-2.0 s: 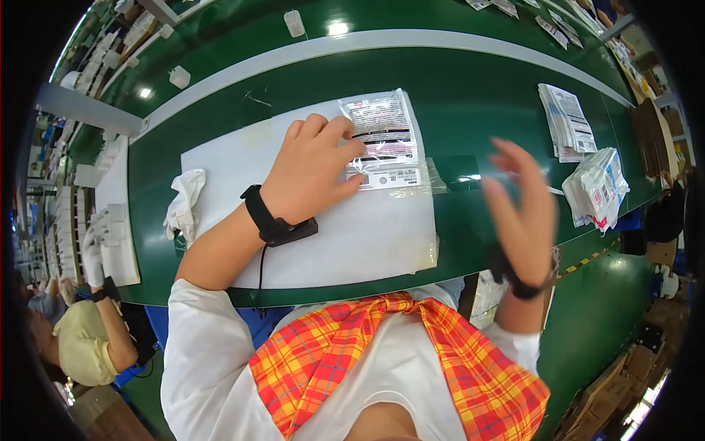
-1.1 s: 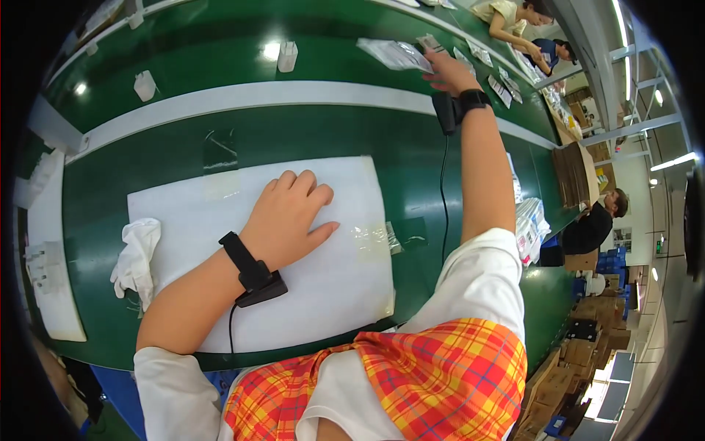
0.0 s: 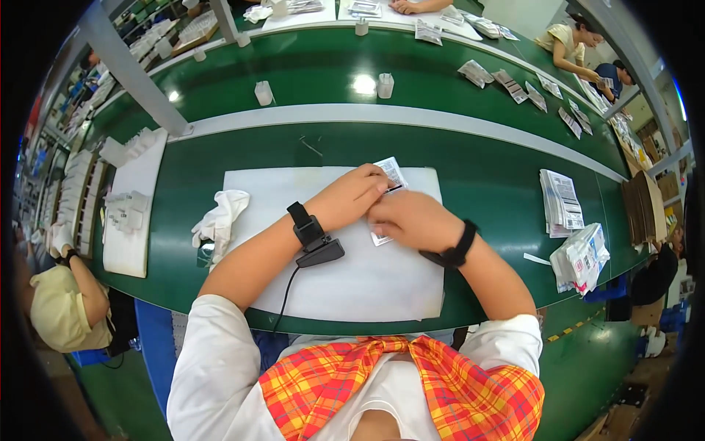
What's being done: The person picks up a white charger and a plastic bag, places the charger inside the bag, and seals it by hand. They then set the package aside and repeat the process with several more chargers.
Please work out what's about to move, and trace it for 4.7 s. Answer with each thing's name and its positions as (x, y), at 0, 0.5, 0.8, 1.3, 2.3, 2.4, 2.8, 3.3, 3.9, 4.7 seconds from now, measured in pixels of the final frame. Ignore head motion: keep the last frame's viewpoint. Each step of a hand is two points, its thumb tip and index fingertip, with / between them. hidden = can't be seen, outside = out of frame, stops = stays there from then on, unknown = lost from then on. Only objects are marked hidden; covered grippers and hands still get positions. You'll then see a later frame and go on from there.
printed plastic bag: (386, 198) (371, 190) (377, 192) (369, 195) (372, 198) (371, 197) (375, 189) (415, 189) (407, 167) (409, 205)
white USB charger: (384, 85) (384, 85) (399, 83) (386, 212) (392, 215) (392, 219) (393, 202) (408, 183) (394, 194) hidden
left hand: (383, 198)/(390, 182) (378, 219)/(391, 192) (381, 216)/(396, 198) (386, 206)/(398, 184) (381, 210)/(391, 184) (385, 209)/(393, 179) (380, 202)/(394, 172) (395, 198)/(405, 157) (383, 157)/(389, 162) (383, 219)/(399, 212)
right hand: (382, 238)/(378, 226) (430, 122)/(425, 100) (403, 82)/(409, 68) (408, 234)/(414, 191) (401, 230)/(406, 202) (402, 233)/(406, 205) (398, 215)/(410, 196) (434, 174)/(427, 167) (427, 178)/(416, 184) (397, 235)/(391, 233)

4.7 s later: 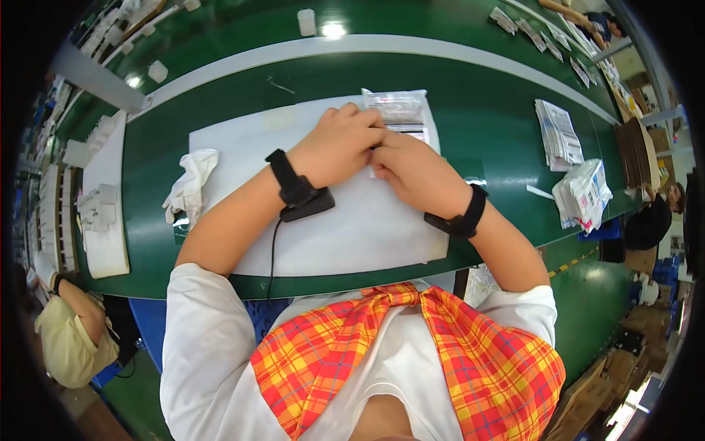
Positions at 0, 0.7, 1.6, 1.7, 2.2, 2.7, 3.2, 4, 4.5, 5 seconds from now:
printed plastic bag: (398, 130) (432, 129) (394, 70) (436, 30) (494, 15) stops
printed plastic bag: hidden hidden hidden hidden (556, 133) (514, 94) (360, 128) (379, 126) (368, 127) (362, 116)
white USB charger: (306, 22) (306, 22) (306, 22) (306, 22) (306, 22) (306, 22) (306, 22) (306, 22) (393, 80) (383, 123)
left hand: (368, 154)/(384, 145) (360, 155)/(375, 132) (377, 164)/(374, 121) (381, 160)/(374, 122) (385, 153)/(377, 119) (374, 137)/(368, 109) (355, 92)/(372, 97) (368, 139)/(379, 119) (366, 136)/(385, 113) (373, 136)/(378, 103)
right hand: (386, 170)/(379, 168) (537, 278)/(545, 282) (410, 102)/(402, 71) (450, 38)/(456, 31) (568, 139)/(564, 133) (519, 90)/(518, 78) (362, 159)/(352, 135) (392, 29)/(406, 11) (398, 95)/(392, 64) (383, 145)/(391, 115)

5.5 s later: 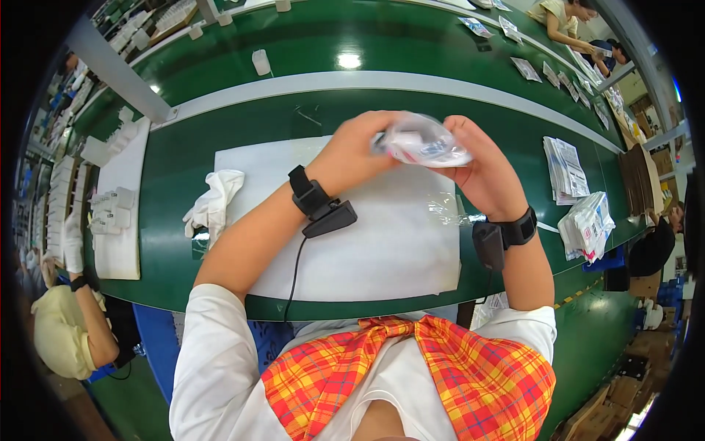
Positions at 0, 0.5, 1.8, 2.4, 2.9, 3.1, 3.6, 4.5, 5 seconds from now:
printed plastic bag: (422, 141) (414, 132) (434, 189) (446, 187) (434, 177) (435, 153) (479, 51) stops
printed plastic bag: hidden hidden hidden hidden hidden hidden (564, 174) (405, 167) (394, 166)
white USB charger: (405, 141) (402, 163) hidden hidden hidden hidden hidden hidden hidden
left hand: (405, 151)/(410, 119) (393, 126)/(393, 130) (393, 205)/(406, 191) (398, 213)/(405, 191) (405, 218)/(404, 192) (407, 193)/(411, 165) (408, 185)/(418, 161) (404, 171)/(407, 153) (402, 189)/(411, 163)
right hand: (450, 130)/(441, 124) (433, 143)/(421, 154) (542, 255)/(542, 252) (553, 253)/(565, 234) (452, 174)/(458, 138) (432, 136)/(429, 116) (581, 170)/(577, 167) (429, 211)/(421, 203) (426, 80)/(426, 65)

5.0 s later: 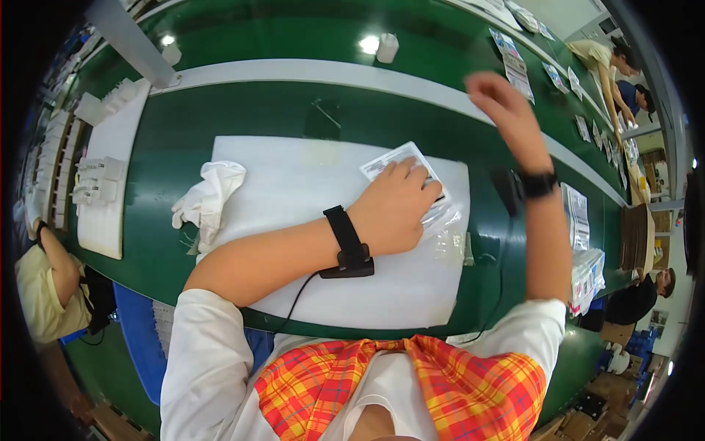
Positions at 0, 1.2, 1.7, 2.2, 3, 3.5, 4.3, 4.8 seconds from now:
printed plastic bag: (411, 190) (397, 168) (453, 160) (443, 141) (430, 178) (415, 176) (415, 179) (438, 200)
white USB charger: (387, 47) (438, 222) (454, 197) (439, 201) hidden hidden hidden hidden
left hand: (414, 216)/(430, 190) (415, 207)/(430, 172) (435, 184)/(446, 145) (424, 147)/(430, 151) (403, 207)/(427, 200) (396, 215)/(422, 202) (405, 215)/(416, 205) (410, 214)/(403, 194)
right hand: (467, 106)/(469, 87) (428, 223)/(447, 195) (493, 185)/(491, 164) (464, 177)/(452, 182) (423, 231)/(418, 224) (546, 316)/(545, 316) (456, 208)/(474, 197) (453, 174)/(457, 149)

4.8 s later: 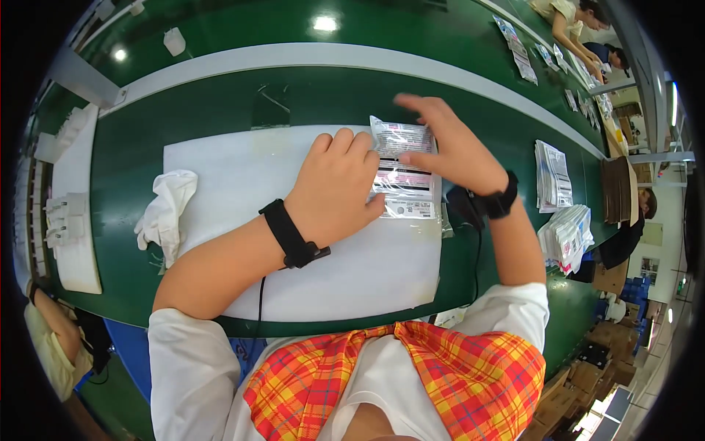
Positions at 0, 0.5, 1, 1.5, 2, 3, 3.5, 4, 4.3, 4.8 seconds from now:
printed plastic bag: (404, 169) (513, 49) stops
printed plastic bag: hidden hidden (546, 170) (372, 172) (357, 165) (363, 167) (368, 176) (391, 177) (375, 176) (395, 179)
white USB charger: (174, 42) (174, 42) (174, 42) (174, 42) (174, 42) (174, 42) (174, 42) (174, 42) (174, 42) (265, 23)
left hand: (371, 191)/(361, 171) (364, 179)/(345, 175) (363, 172)/(342, 171) (380, 164)/(385, 123) (352, 124)/(358, 137) (344, 170)/(369, 141) (342, 201)/(371, 145) (377, 212)/(401, 152) (374, 210)/(393, 152) (404, 198)/(410, 166)
right hand: (412, 142)/(413, 114) (514, 51)/(510, 53) (555, 183)/(554, 173) (355, 182)/(345, 164) (331, 192)/(325, 175) (351, 225)/(344, 202) (380, 287)/(376, 256) outside outside (234, 34)/outside

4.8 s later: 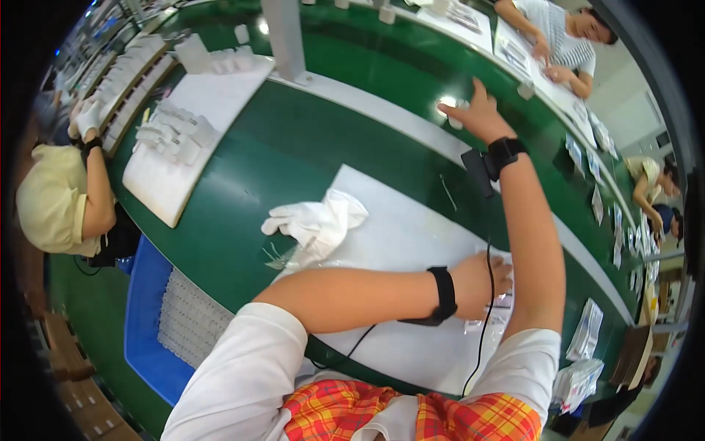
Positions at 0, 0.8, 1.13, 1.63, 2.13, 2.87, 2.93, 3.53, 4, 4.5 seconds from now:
printed plastic bag: (492, 292) (480, 274) (471, 268) (480, 264) (510, 261) (529, 259) (529, 264) (503, 282) (503, 285) (507, 285)
white USB charger: (458, 112) (536, 289) (487, 298) (488, 285) (488, 270) hidden hidden hidden hidden hidden
left hand: (493, 309)/(506, 287) (473, 289)/(487, 275) (475, 279)/(494, 261) (464, 269)/(494, 247) (497, 274)/(502, 255) (508, 246)/(507, 243) (498, 260)/(501, 256) (468, 289)/(489, 288) (468, 289)/(487, 287) (474, 293)/(489, 285)
right hand: (436, 107)/(473, 79) (522, 296)/(544, 274) (486, 310)/(514, 285) (480, 291)/(495, 279) (523, 309)/(530, 292) (531, 284)/(529, 270) (527, 291)/(525, 278) (476, 311)/(478, 306) (519, 360)/(519, 356) (447, 426)/(449, 429)

